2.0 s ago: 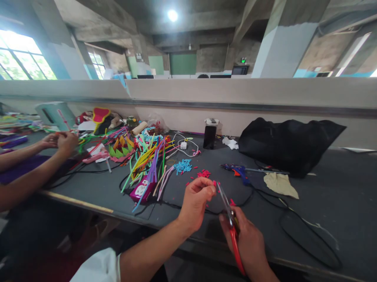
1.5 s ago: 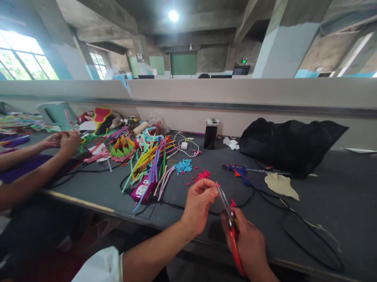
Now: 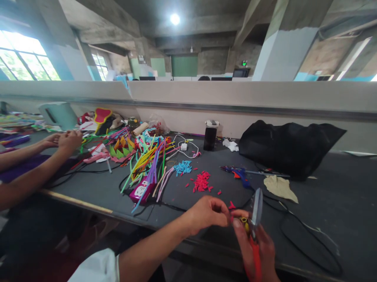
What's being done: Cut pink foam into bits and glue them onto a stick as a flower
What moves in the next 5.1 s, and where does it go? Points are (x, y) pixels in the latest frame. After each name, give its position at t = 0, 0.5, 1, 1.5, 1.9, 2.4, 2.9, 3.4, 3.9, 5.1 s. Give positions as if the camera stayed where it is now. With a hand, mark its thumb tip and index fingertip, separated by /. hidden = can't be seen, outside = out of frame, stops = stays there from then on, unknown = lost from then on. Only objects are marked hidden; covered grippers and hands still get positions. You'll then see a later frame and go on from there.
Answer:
red-handled scissors: (253, 231) (251, 226) (239, 225) (229, 224) (228, 222) (228, 224) (235, 224) (254, 232) (252, 226) (227, 224)
small pink foam piece: (230, 217) (230, 218) (231, 213) (214, 185) (214, 186) (216, 188) (218, 191) (232, 218) (233, 214) (214, 187)
left hand: (232, 224)/(230, 222) (229, 224)/(228, 225) (228, 215)/(231, 219) (215, 190)/(211, 191) (216, 192)/(213, 193) (218, 193)/(215, 195) (218, 196)/(216, 197) (229, 223)/(231, 223) (231, 219)/(237, 224) (216, 193)/(213, 193)

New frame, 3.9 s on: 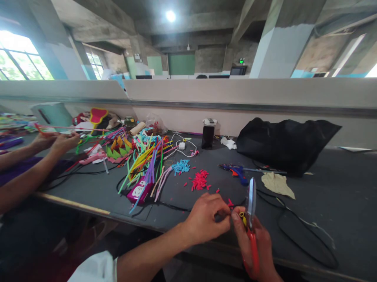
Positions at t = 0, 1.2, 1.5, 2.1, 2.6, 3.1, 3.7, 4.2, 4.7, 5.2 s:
red-handled scissors: (250, 223) (225, 222) (226, 221) (235, 227) (252, 228) (249, 222) (227, 222) stops
small pink foam piece: (231, 212) (212, 185) (212, 185) (217, 193) (229, 215) (230, 212) (211, 186) (211, 186) (209, 184) (206, 183)
left hand: (229, 217)/(235, 221) (214, 191)/(210, 192) (214, 192)/(211, 190) (217, 199)/(217, 198) (227, 220)/(227, 221) (227, 216)/(229, 219) (213, 191)/(210, 192) (214, 192)/(210, 191) (211, 189)/(208, 191) (205, 189)/(203, 192)
right hand: (236, 216)/(231, 216) (216, 219)/(221, 214) (218, 218)/(222, 218) (226, 219)/(223, 216) (233, 219)/(229, 216) (234, 216)/(231, 213) (216, 220)/(220, 216) (218, 219)/(222, 217) (221, 218)/(223, 216) (221, 216)/(225, 211)

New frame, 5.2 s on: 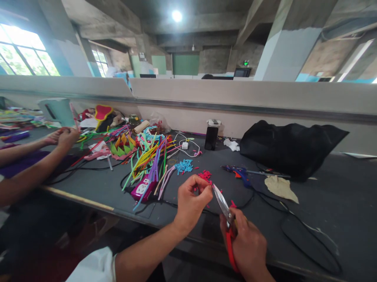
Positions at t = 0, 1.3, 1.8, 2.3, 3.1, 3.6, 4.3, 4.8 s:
red-handled scissors: (230, 220) (248, 220) (254, 222) (260, 225) (228, 218) stops
left hand: (210, 188)/(208, 191) (205, 182)/(207, 183) (211, 183)/(213, 184) (222, 194)/(223, 197) (216, 183)/(214, 187) (217, 185)/(215, 190) stops
right hand: (224, 217)/(228, 212) (236, 217)/(235, 218) unknown

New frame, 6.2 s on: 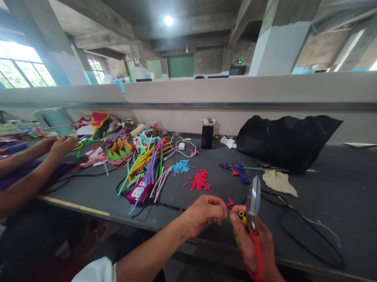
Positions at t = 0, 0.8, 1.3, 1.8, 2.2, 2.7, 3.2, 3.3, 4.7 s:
red-handled scissors: (251, 222) (245, 217) (225, 218) (224, 218) (224, 220) (236, 219) (251, 218) (252, 218) (226, 219)
small pink foam piece: (229, 211) (228, 204) (207, 182) (208, 183) (207, 182) (219, 193) (228, 210) (228, 210) (208, 183)
left hand: (228, 216)/(227, 217) (223, 205)/(225, 209) (207, 185)/(205, 189) (210, 186)/(207, 190) (210, 186)/(207, 190) (217, 199)/(217, 199) (228, 217)/(227, 217) (228, 217)/(228, 217) (210, 189)/(207, 190)
right hand: (234, 216)/(229, 217) (231, 212)/(228, 211) (216, 216)/(220, 211) (217, 216)/(220, 213) (220, 217)/(221, 217) (225, 213)/(222, 213) unknown

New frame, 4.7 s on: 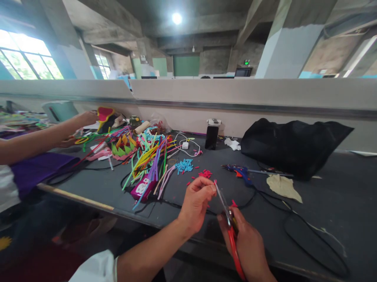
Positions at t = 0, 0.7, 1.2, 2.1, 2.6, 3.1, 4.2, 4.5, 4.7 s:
red-handled scissors: (229, 219) (235, 218) (252, 227) (270, 231) (237, 220) (230, 216) (241, 221) (248, 218) (248, 218)
small pink foam piece: (215, 183) (215, 183) (203, 176) hidden hidden hidden hidden hidden hidden
small pink foam piece: hidden hidden hidden hidden (217, 178) (215, 178) (222, 192) (229, 210) (232, 207)
left hand: (217, 189)/(213, 190) (215, 188)/(213, 189) (202, 179)/(205, 181) (233, 203)/(233, 205) (219, 182)/(219, 184) (217, 181)/(215, 183) (223, 196)/(222, 197) (227, 215)/(229, 217) (228, 214)/(229, 215)
right hand: (222, 217)/(224, 213) (226, 215)/(225, 218) (238, 223)/(236, 229) (255, 227)/(248, 227) (226, 216)/(230, 213) (221, 214)/(227, 211) (231, 214)/(230, 213) (234, 212)/(231, 214) (235, 212)/(232, 215)

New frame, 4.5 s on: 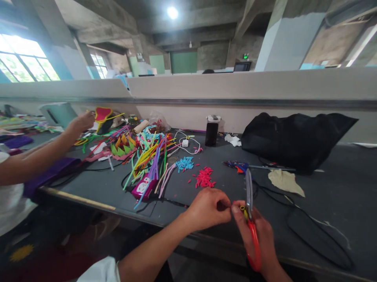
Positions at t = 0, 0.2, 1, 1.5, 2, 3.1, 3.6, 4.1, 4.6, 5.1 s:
red-handled scissors: (250, 215) (251, 214) (237, 215) (231, 217) (231, 217) (249, 220) (253, 218) (254, 213) (230, 217) (229, 217)
small pink foam piece: (231, 207) (234, 204) (216, 180) (216, 179) (217, 180) (227, 198) (233, 209) (235, 204) (213, 181) (214, 181)
left hand: (229, 212)/(231, 214) (229, 210)/(231, 212) (217, 186)/(217, 187) (218, 185)/(215, 186) (219, 185)/(216, 187) (225, 204)/(225, 203) (231, 215)/(233, 218) (231, 209)/(233, 214) (214, 185)/(212, 186) (217, 186)/(215, 189)
right hand: (236, 209)/(233, 210) (237, 208)/(234, 212) (226, 213)/(227, 212) (222, 215)/(227, 212) (222, 216)/(228, 213) (235, 213)/(231, 211) (239, 213)/(235, 216) (240, 210)/(235, 212) (220, 217)/(225, 212) (223, 215)/(226, 215)

